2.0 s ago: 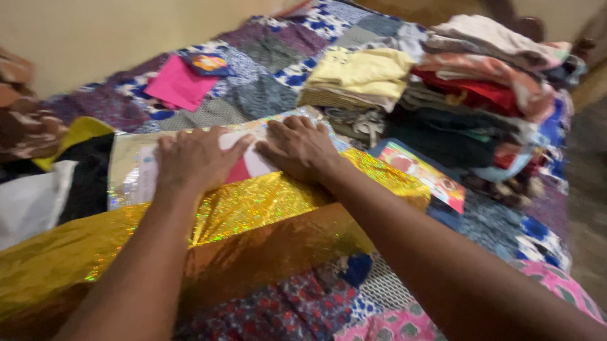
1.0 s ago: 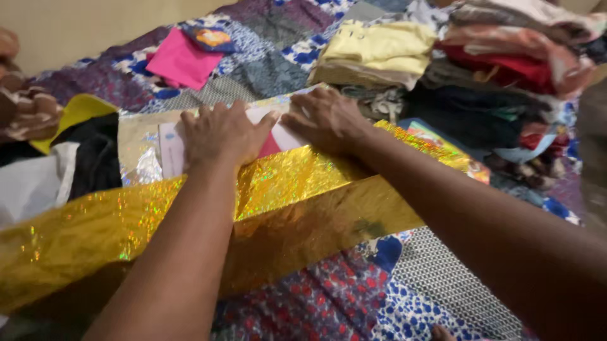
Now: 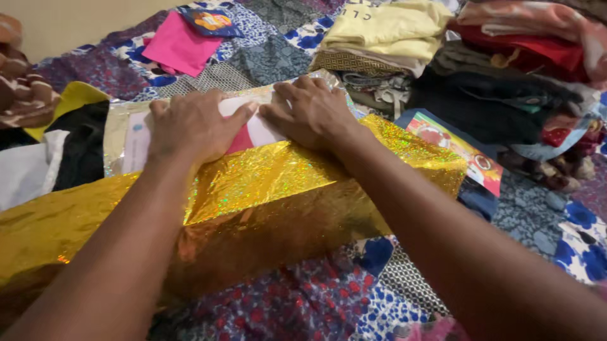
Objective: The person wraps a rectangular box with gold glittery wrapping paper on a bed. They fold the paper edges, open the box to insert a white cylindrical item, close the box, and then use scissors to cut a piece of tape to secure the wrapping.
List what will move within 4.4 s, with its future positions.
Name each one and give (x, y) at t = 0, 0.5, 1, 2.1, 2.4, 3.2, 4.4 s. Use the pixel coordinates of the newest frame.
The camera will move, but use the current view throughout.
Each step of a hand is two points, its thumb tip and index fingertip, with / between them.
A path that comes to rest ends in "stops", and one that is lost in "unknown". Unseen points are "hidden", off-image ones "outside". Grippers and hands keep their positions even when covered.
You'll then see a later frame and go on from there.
gold glittery wrapping paper: (256, 201) (254, 205) (242, 212) (248, 223) (247, 225) (242, 219) (245, 204)
teal and white Tapi cardboard box: (245, 137) (243, 138) (223, 141) (234, 147) (234, 147) (234, 147) (198, 146)
left hand: (255, 107)/(222, 100) (250, 101)/(221, 96) (252, 166)/(229, 133) (258, 175)/(249, 158) (254, 166)/(244, 146) (275, 175)/(278, 149) (226, 156)/(142, 111)
right hand: (261, 113)/(279, 89) (258, 115)/(277, 91) (268, 123)/(283, 97) (286, 150)/(290, 145) (291, 161)/(295, 155) (304, 153)/(301, 146) (290, 128)/(282, 95)

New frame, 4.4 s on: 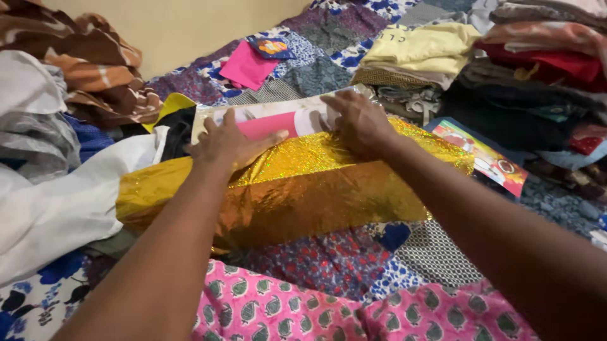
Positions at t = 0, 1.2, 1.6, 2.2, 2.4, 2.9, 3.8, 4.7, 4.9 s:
gold glittery wrapping paper: (294, 180) (293, 192) (292, 187) (289, 185) (290, 181) (285, 175) (286, 161) (302, 152) (299, 155)
teal and white Tapi cardboard box: (270, 126) (274, 134) (282, 129) (284, 127) (282, 128) (289, 130) (291, 105) (294, 101) (294, 101)
left hand: (284, 139)/(227, 108) (265, 226)/(281, 140) (265, 214)/(279, 130) (269, 216)/(279, 133) (279, 222)/(277, 137) (267, 213)/(275, 137) (290, 157)/(277, 113) (277, 123)/(273, 104) (267, 124)/(266, 119)
right hand: (331, 123)/(326, 97) (334, 139)/(333, 117) (330, 207)/(296, 146) (330, 202)/(298, 146) (323, 212)/(299, 145) (310, 194)/(294, 156) (304, 170)/(299, 128) (340, 114)/(339, 110) (344, 113)/(345, 110)

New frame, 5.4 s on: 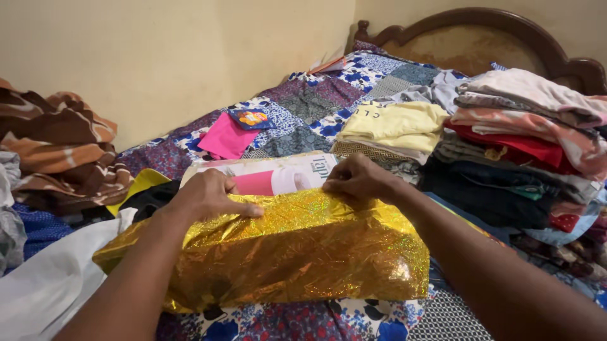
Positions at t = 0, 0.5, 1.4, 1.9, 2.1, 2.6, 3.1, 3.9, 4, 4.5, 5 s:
gold glittery wrapping paper: (275, 244) (273, 243) (171, 208) stops
teal and white Tapi cardboard box: (270, 180) (270, 180) (271, 199) (278, 214) (286, 214) (304, 187) (289, 185) (294, 215) (293, 213) (315, 167) (308, 167)
left hand: (255, 217)/(225, 209) (243, 192)/(242, 187) (250, 217)/(231, 229) (254, 207)/(213, 197) (250, 197)/(211, 200) (249, 187)/(237, 196) (234, 153)/(215, 152) (243, 143)/(205, 153) (230, 131)/(207, 144) (274, 122)/(259, 106) (245, 205)/(269, 150)
right hand: (328, 187)/(332, 191) (330, 185)/(330, 182) (348, 198)/(350, 191) (340, 200)/(346, 226) (335, 181)/(341, 202) (288, 156)/(284, 142) (257, 187)/(273, 164) (294, 219)/(268, 168) (284, 205)/(264, 176) (379, 88)/(393, 52) (305, 156)/(303, 144)

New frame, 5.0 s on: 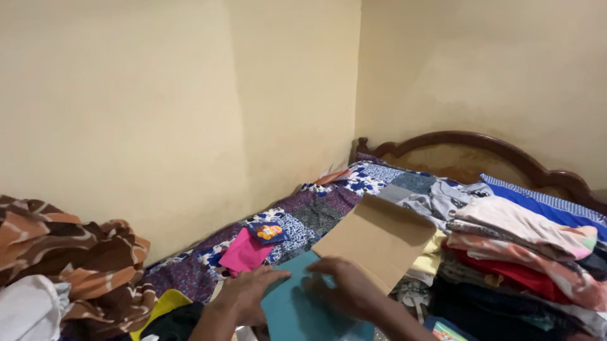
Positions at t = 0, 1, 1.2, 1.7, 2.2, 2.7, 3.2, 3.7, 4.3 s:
teal and white Tapi cardboard box: (318, 298) (302, 304) (296, 309) (305, 325) (293, 334) (304, 324) (309, 339) (311, 336) outside
left hand: (259, 337)/(282, 275) (227, 269)/(207, 258) (220, 273)/(197, 261) (264, 280)/(258, 270) (259, 273)/(252, 261) (260, 261)/(255, 244) (287, 258)/(273, 224) (310, 256)/(282, 239) (296, 286)/(278, 262)
right hand: (315, 288)/(312, 273) (369, 319)/(377, 292) (375, 319)/(376, 314) (347, 259)/(371, 237) (301, 326)/(326, 271) (359, 246)/(365, 256) (370, 264)/(366, 260) (365, 260)/(364, 250) (352, 265)/(342, 247)

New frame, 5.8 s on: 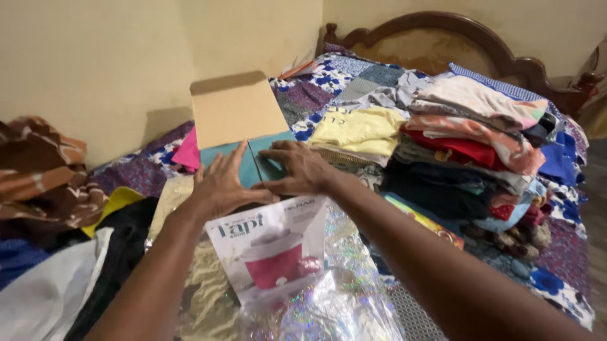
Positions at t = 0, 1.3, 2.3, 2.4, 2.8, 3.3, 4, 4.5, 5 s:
teal and white Tapi cardboard box: (266, 227) (250, 167) (223, 133) (221, 129) (220, 119) (255, 149) (223, 126) (222, 128) (269, 191)
white cylindrical jug: hidden (245, 176) (270, 97) (269, 100) (262, 132) (255, 163) (281, 136) (289, 141) (284, 140)
left hand: (274, 204)/(242, 142) (199, 167)/(177, 153) (224, 161)/(203, 139) (224, 163)/(203, 138) (241, 163)/(215, 124) (230, 179)/(222, 129) (273, 159)/(225, 121) (259, 157)/(231, 124) (266, 180)/(227, 122)
right hand: (262, 190)/(265, 152) (262, 203)/(258, 162) (262, 74)/(278, 42) (257, 72)/(278, 43) (242, 112)/(281, 73) (236, 164)/(271, 136) (276, 72)/(309, 90) (285, 74)/(319, 95) (268, 90)/(304, 102)

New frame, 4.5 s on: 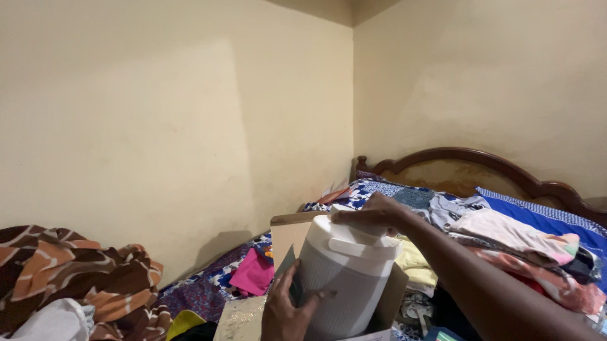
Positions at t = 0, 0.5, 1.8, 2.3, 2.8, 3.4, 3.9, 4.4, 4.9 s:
teal and white Tapi cardboard box: (287, 265) (328, 329) (323, 327) (340, 310) (338, 317) (312, 328) outside stops
white cylindrical jug: (345, 279) (340, 277) (318, 309) (330, 325) (330, 329) (303, 298) (323, 316) hidden hidden
left hand: (319, 294)/(294, 260) (326, 317)/(291, 259) (293, 304)/(279, 277) (278, 315)/(268, 292) (294, 328)/(284, 285) (282, 303)/(271, 279) (294, 318)/(291, 302) (300, 318)/(294, 301) (313, 323)/(304, 296)
right hand: (338, 218)/(366, 231) (326, 233)/(354, 238) (357, 321)/(334, 299) (317, 297)/(335, 292) (317, 299)/(323, 300) (301, 327)/(302, 324) (345, 243)/(341, 241) (314, 310)/(307, 305) (322, 318)/(312, 294)

